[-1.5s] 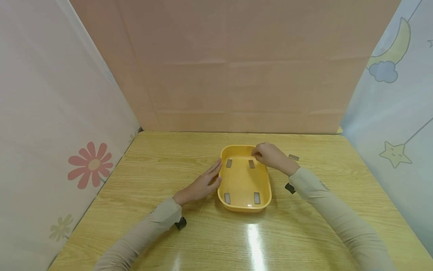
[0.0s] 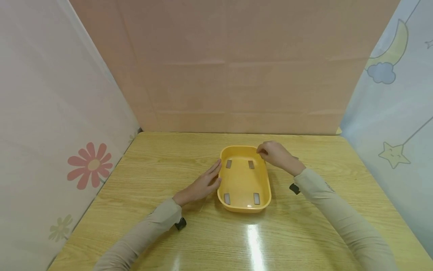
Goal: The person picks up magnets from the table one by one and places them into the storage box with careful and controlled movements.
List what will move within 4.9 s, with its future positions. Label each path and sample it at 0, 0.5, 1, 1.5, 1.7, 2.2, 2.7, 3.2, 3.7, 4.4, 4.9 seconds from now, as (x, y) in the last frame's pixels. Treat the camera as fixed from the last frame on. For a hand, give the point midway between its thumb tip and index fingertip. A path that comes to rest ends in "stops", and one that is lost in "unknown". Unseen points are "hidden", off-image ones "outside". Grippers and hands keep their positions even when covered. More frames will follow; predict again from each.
right hand: (263, 154) (266, 154) (273, 155) (279, 155) (282, 155) (287, 155) (290, 155) (292, 155) (295, 156) stops

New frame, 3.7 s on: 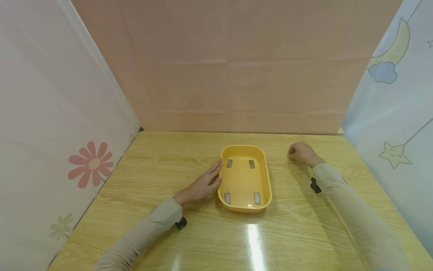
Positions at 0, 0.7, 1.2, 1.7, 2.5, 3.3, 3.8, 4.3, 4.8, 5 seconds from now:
rectangular silver magnet: hidden hidden hidden (295, 162) (293, 164) (290, 165) (288, 166) (285, 165) (283, 164) (281, 163)
right hand: (295, 156) (295, 158) (296, 159) (296, 160) (293, 162) (291, 163) (290, 163) (287, 162) (285, 160) (284, 160)

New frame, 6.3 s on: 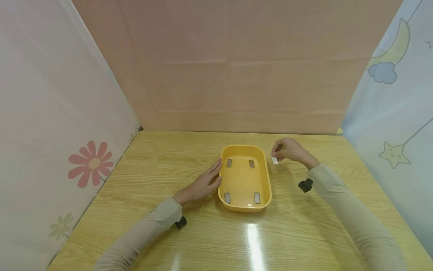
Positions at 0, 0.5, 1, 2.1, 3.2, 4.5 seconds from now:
rectangular silver magnet: (275, 160) (272, 159) (269, 160) (258, 167) (248, 173) (243, 178)
right hand: (278, 156) (275, 155) (272, 156) (261, 163) (252, 171) (247, 175)

